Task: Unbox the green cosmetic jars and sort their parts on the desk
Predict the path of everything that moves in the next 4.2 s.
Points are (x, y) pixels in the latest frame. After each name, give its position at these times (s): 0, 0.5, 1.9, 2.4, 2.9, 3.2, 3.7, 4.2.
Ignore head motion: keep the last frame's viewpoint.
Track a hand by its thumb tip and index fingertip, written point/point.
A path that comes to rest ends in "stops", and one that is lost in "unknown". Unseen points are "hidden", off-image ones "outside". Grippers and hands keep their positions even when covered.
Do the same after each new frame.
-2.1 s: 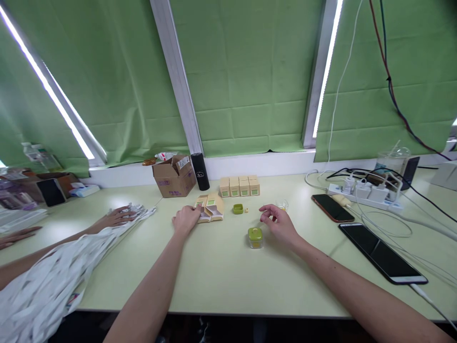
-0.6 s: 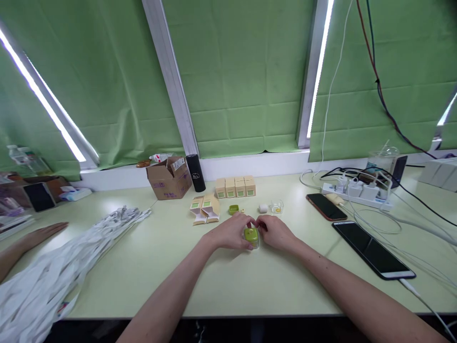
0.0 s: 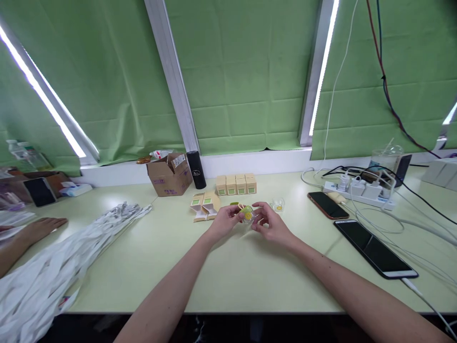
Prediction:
green jar lid: (246, 212) (252, 206) (249, 213) (253, 217) (243, 207) (234, 203) stops
clear outer jar body: (249, 218) (256, 213) (256, 213) (258, 216) (259, 207) (271, 203) (291, 203) (285, 205)
white inner jar cup: hidden hidden (256, 213) (252, 210) (248, 206) (240, 202) stops
left hand: (248, 212)/(247, 216) (234, 201)/(245, 212) (245, 216)/(246, 215) (245, 217)/(250, 219) (236, 207)/(237, 208) (232, 201)/(228, 203) stops
right hand: (253, 226)/(252, 208) (260, 208)/(254, 211) (256, 222)/(259, 196) (260, 224)/(254, 203) (260, 219)/(257, 202) (268, 209)/(270, 195) (298, 207)/(289, 198) (286, 208)/(281, 202)

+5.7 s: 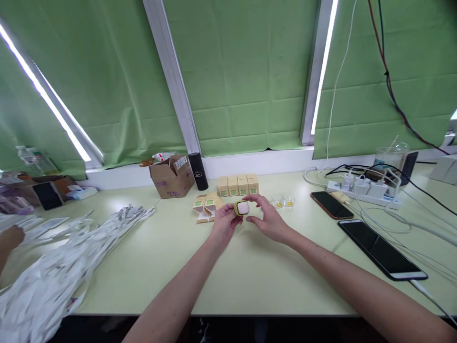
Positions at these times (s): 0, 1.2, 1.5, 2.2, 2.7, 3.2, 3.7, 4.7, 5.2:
white inner jar cup: (243, 208) (247, 213) (243, 212) (249, 211) (252, 210) (252, 212) (250, 212) (249, 211) (254, 208)
left hand: (243, 210)/(237, 208) (250, 215)/(245, 203) (249, 212)/(237, 204) (240, 204)/(247, 216) (250, 213)/(247, 203) (251, 215)/(250, 207) (246, 215)/(250, 208) (244, 211)/(248, 208) (251, 216)/(250, 204)
right hand: (249, 217)/(245, 200) (251, 215)/(252, 201) (253, 218)/(252, 207) (254, 215)/(246, 207) (252, 214)/(250, 207) (253, 217)/(246, 208) (254, 216)/(247, 211) (254, 214)/(247, 208) (254, 209)/(251, 206)

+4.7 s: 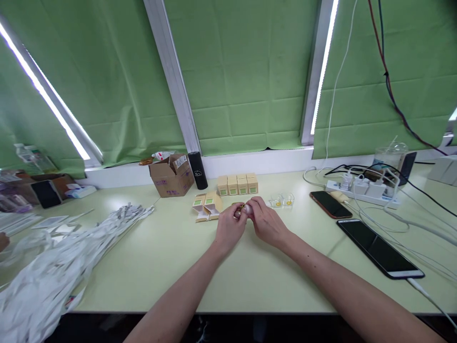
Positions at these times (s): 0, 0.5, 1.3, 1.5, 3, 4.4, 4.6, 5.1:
green jar lid: (241, 211) (246, 209) (238, 204) (237, 203) (237, 202) (251, 209) stops
white inner jar cup: (248, 210) (253, 207) (262, 196) (262, 197) (255, 206) hidden hidden hidden
left hand: (243, 210)/(247, 207) (250, 215)/(249, 203) (240, 208)/(236, 196) (238, 206)/(234, 195) (239, 208)/(233, 195) (248, 210)/(253, 228) (248, 211)/(244, 211) (245, 211)/(247, 209)
right hand: (253, 213)/(246, 207) (254, 208)/(250, 206) (267, 193)/(262, 192) (261, 199)/(260, 192) (265, 206)/(256, 196) (252, 217)/(250, 199) (251, 216)/(252, 203) (254, 218)/(249, 204)

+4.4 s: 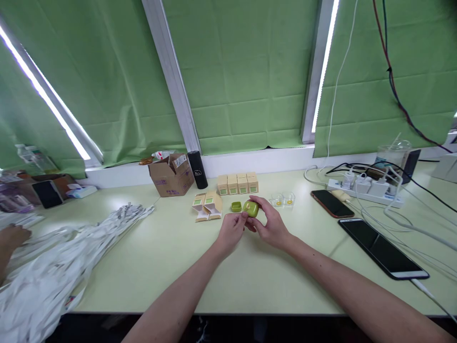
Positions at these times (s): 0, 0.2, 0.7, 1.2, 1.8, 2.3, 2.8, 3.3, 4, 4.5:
left hand: (248, 209)/(253, 227) (248, 211)/(244, 211) (244, 211)/(246, 209) (246, 213)/(245, 213) (247, 212)/(245, 203) (250, 218)/(249, 202) (248, 219)/(249, 205) (250, 219)/(251, 207) (251, 216)/(251, 206) (249, 216)/(249, 204)
right hand: (251, 217)/(250, 199) (251, 216)/(252, 202) (254, 217)/(248, 204) (253, 219)/(247, 205) (254, 218)/(244, 205) (257, 220)/(250, 198) (256, 218)/(250, 206) (258, 213)/(249, 214) (259, 210)/(255, 217) (257, 212)/(255, 219)

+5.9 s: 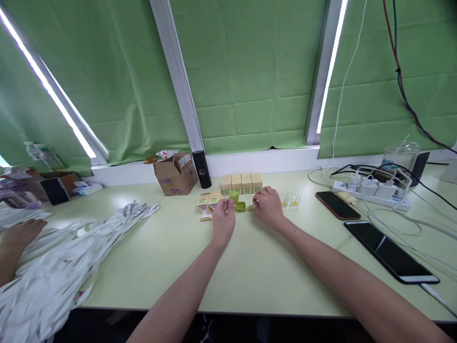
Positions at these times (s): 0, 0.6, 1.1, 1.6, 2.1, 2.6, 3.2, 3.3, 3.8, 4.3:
green jar lid: (233, 197) (230, 197) (227, 189) (231, 201) (231, 205) (233, 205) hidden hidden hidden (230, 205)
left hand: (233, 198)/(233, 205) (226, 198)/(231, 201) (228, 194)/(228, 198) (228, 203)/(230, 210) (228, 207)/(228, 215) (235, 211)/(234, 196) (241, 211)/(244, 200) (245, 211)/(247, 199) (248, 208)/(248, 207) (250, 208)/(253, 206)
right hand: (259, 202)/(255, 204) (259, 228)/(257, 231) (257, 226)/(257, 230) stops

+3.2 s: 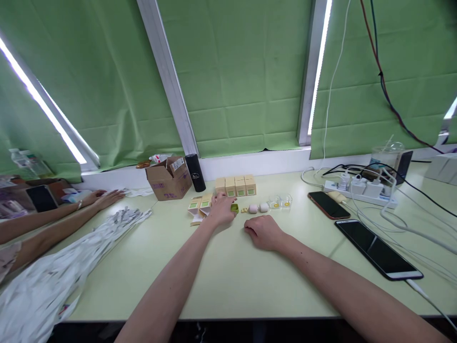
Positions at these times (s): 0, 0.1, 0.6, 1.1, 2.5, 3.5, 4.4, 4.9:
left hand: (235, 214)/(238, 203) (239, 214)/(241, 202) (242, 211)/(242, 210) (244, 211)/(247, 209) (254, 206)/(252, 205) (253, 207)/(252, 202) (219, 209)/(223, 206) (219, 210)/(222, 208)
right hand: (250, 229)/(251, 234) (250, 229)/(251, 234) (250, 230)/(250, 234) (250, 229)/(251, 234) (268, 209)/(263, 204) (268, 210)/(262, 203) (269, 205)/(264, 195) (267, 191)/(262, 183)

